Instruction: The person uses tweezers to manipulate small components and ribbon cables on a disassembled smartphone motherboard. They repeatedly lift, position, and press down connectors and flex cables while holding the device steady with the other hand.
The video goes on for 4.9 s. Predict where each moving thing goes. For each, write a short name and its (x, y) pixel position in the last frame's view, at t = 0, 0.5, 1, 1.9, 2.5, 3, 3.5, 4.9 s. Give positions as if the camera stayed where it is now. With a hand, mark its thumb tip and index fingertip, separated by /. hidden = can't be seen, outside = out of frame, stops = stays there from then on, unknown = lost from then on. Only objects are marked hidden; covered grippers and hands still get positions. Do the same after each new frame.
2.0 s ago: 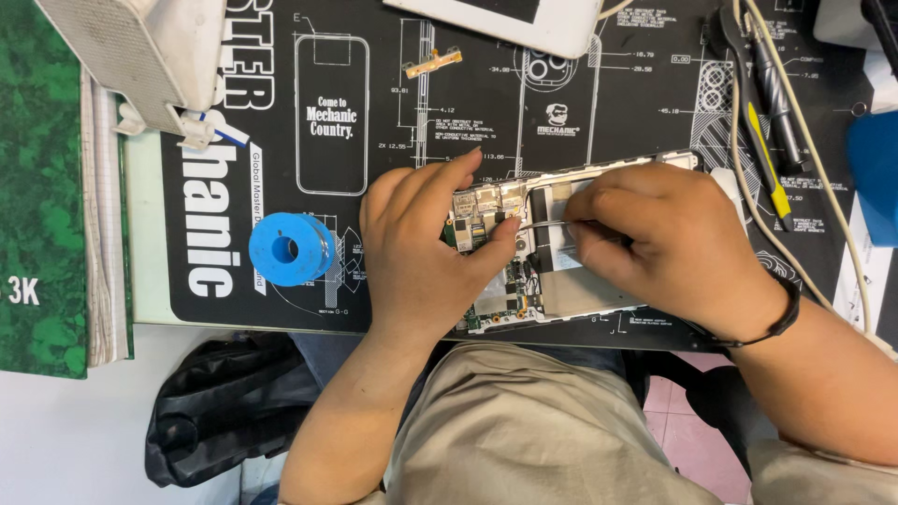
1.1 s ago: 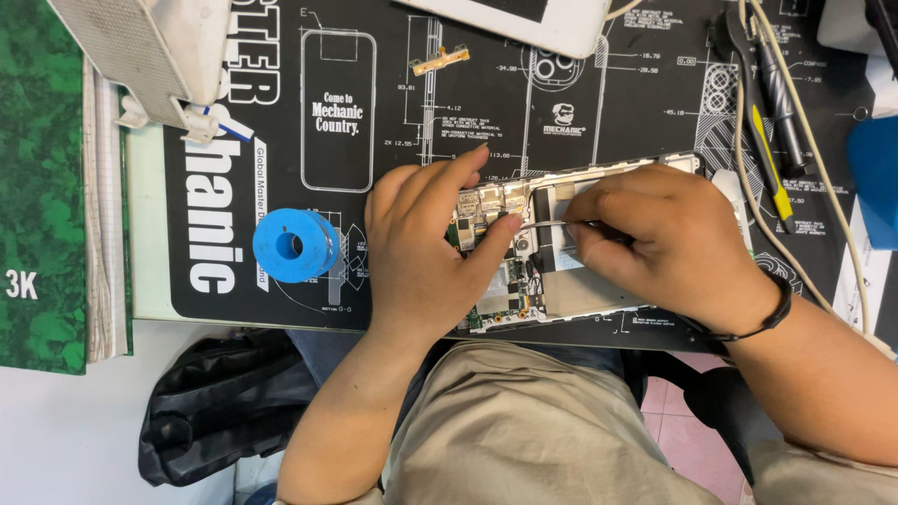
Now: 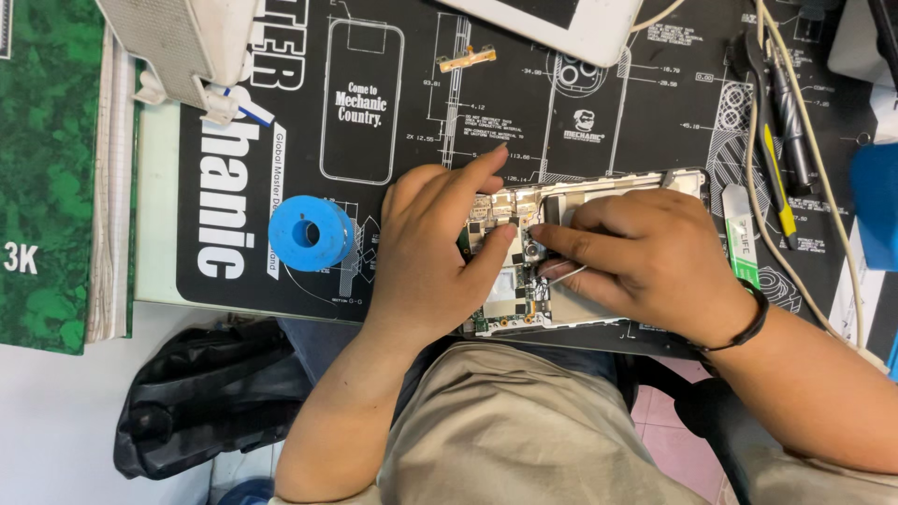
metal tweezers: (572, 271) (563, 274) (564, 274) (559, 284) (631, 145) (610, 152) (565, 197) (545, 222)
disassembled smartphone: (584, 252) (578, 257) (577, 257) (579, 255) (593, 266) (577, 271) (576, 276) (557, 252)
left hand: (507, 230)/(502, 155) (506, 234)/(502, 156) (509, 233)/(504, 158) (505, 235)/(504, 161) (474, 245)/(453, 173) (462, 237)/(441, 171) (460, 238)/(438, 176) (464, 238)/(450, 175)
right hand: (545, 278)/(540, 241) (541, 277)/(530, 245) (543, 275)/(532, 244) (546, 281)/(535, 245) (632, 163)/(629, 134) (547, 265)/(528, 229) (577, 207)/(563, 175) (571, 237)/(567, 217)

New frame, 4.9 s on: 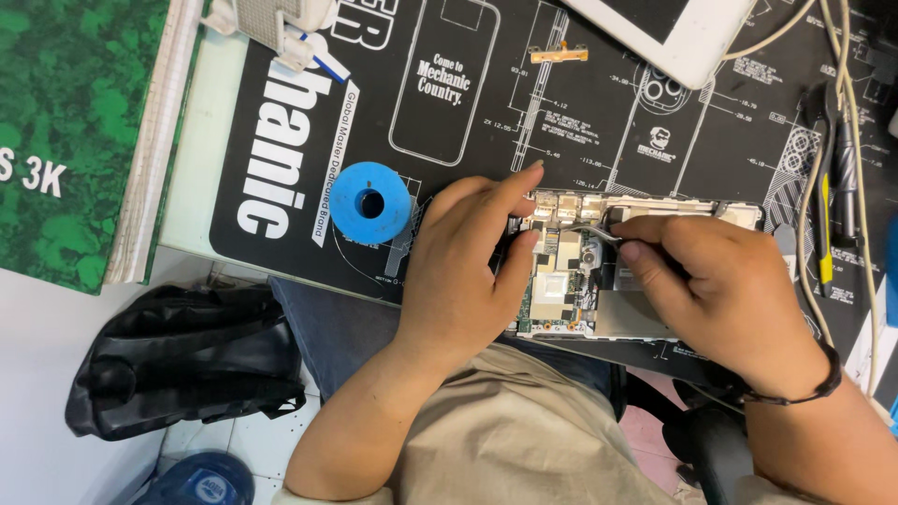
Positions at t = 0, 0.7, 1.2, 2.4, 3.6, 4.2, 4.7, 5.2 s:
left hand: (530, 236)/(537, 170) (536, 239)/(545, 172) (536, 240)/(544, 175) (534, 241)/(541, 176) (540, 239)/(543, 175) (549, 230)/(541, 165) stops

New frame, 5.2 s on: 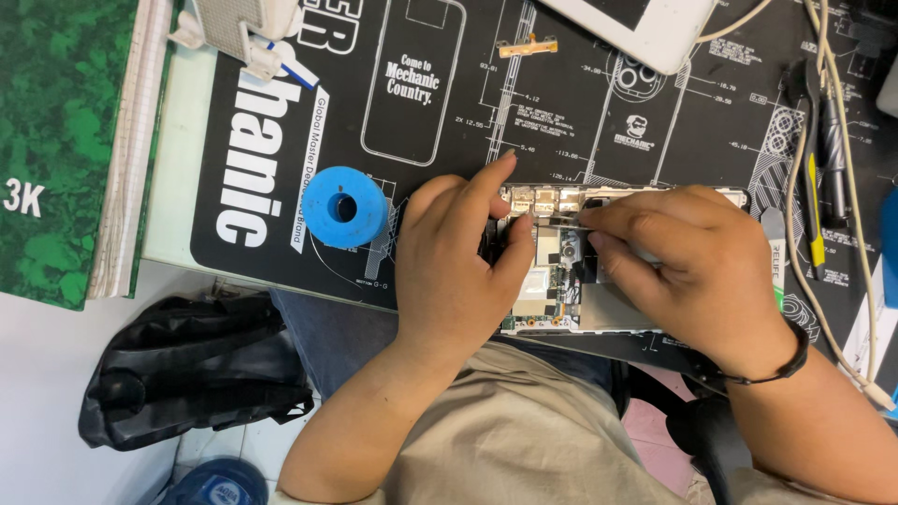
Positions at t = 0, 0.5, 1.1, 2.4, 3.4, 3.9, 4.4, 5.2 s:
metal tweezers: (575, 227) (575, 230) (574, 232) (577, 229) (574, 235) (583, 231) (579, 280) (578, 245)
disassembled smartphone: (620, 260) (621, 261) (624, 260) (628, 265) (630, 263) (634, 261) (640, 266) (640, 269)
right hand: (599, 243)/(596, 222) (598, 245)/(598, 226) (596, 249)/(593, 226) (599, 244)/(602, 229) (596, 249)/(601, 235) (604, 245)/(599, 223) (565, 294)/(559, 246) (593, 259)/(603, 248)

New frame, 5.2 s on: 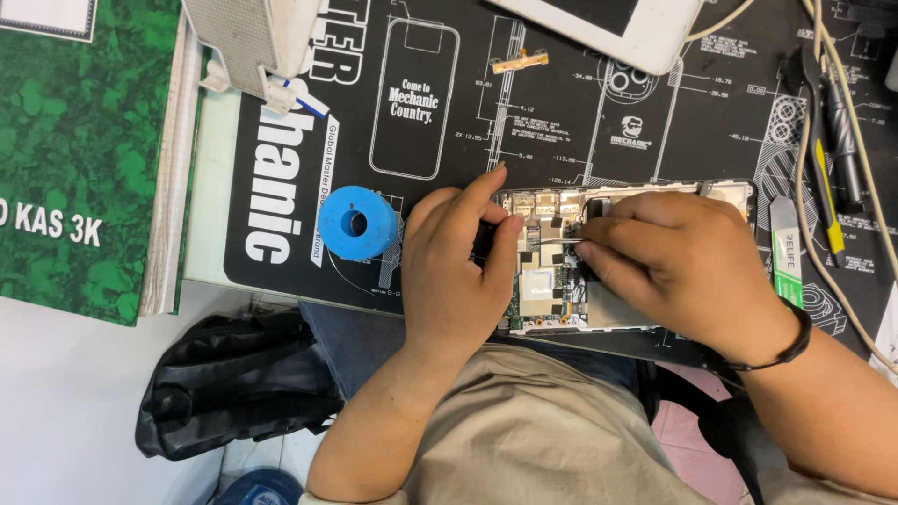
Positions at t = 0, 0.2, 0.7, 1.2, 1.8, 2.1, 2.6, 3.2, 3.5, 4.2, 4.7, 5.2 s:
metal tweezers: (570, 241) (567, 235) (565, 232) (569, 272) (564, 287) (562, 286) (563, 286) (563, 290) (561, 289) (579, 271) (559, 256) (552, 228)
disassembled smartphone: (627, 258) (627, 257) (622, 256) (622, 257) (622, 256) (623, 256) (625, 256) (625, 259) (622, 260) (623, 259) (616, 258) (603, 273)
left hand: (515, 223)/(505, 176) (516, 222)/(505, 174) (505, 224)/(500, 175) (511, 231)/(500, 175) (513, 230)/(505, 176) (513, 230)/(504, 175) (514, 231)/(505, 175) (514, 232)/(508, 177) (510, 232)/(504, 177) (505, 250)/(497, 183) (484, 250)/(485, 179) (488, 245)/(466, 166)
right hand: (585, 254)/(594, 242) (579, 247)/(583, 234) (579, 244)/(585, 232) (559, 286)/(549, 244) (535, 316)/(536, 233) (535, 316)/(537, 235) (536, 319)/(533, 236) (535, 323)/(540, 240) (533, 326)/(540, 244) (571, 294)/(570, 255) (578, 276)/(559, 244) (536, 263)/(509, 253)

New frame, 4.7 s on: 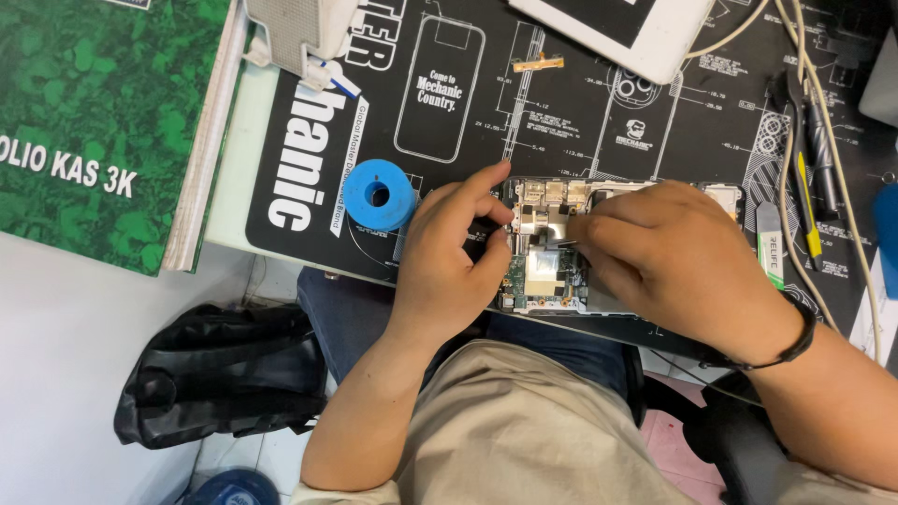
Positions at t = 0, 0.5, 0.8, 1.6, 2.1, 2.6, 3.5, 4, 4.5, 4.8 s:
metal tweezers: (570, 243) (563, 219) (545, 222) (649, 219) (666, 258) (656, 256) (573, 291) (568, 291) (546, 294) (544, 297)
disassembled smartphone: (620, 248) (607, 262) (607, 262) (610, 248) (610, 246) (610, 246) (604, 244) (602, 244) (608, 247) (608, 249)
left hand: (500, 237)/(509, 168) (505, 232)/(494, 154) (488, 220)/(464, 142) (512, 239)/(500, 151) (512, 238)/(497, 145) (515, 240)/(497, 148) (509, 231)/(491, 145) stops
right hand: (586, 262)/(571, 231) (547, 252)/(522, 241) (534, 253)/(524, 248) (602, 236)/(602, 220) (625, 264)/(622, 248) (615, 258)/(620, 248) (533, 285)/(520, 250) (526, 291)/(516, 246) (517, 288)/(524, 246) (518, 290)/(523, 249)

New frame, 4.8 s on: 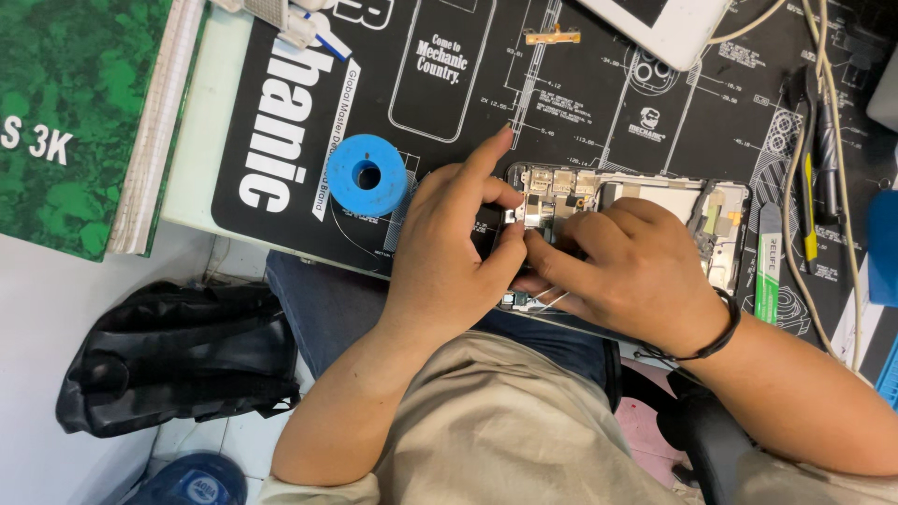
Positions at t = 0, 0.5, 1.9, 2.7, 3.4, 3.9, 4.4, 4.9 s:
metal tweezers: (551, 296) (544, 298) (607, 282) (602, 281) (592, 290) (589, 295) stops
left hand: (513, 229)/(509, 132) (518, 224)/(515, 136) (523, 230)/(522, 135) (523, 233)/(523, 145) (528, 235)/(527, 151) (526, 238)/(533, 150) (524, 238)/(526, 143) (525, 238)/(525, 146)
right hand: (523, 287)/(532, 243) (534, 279)/(533, 242) (566, 255)/(586, 235) (560, 261)/(582, 238) (551, 271)/(575, 247) (550, 273)/(564, 245) stops

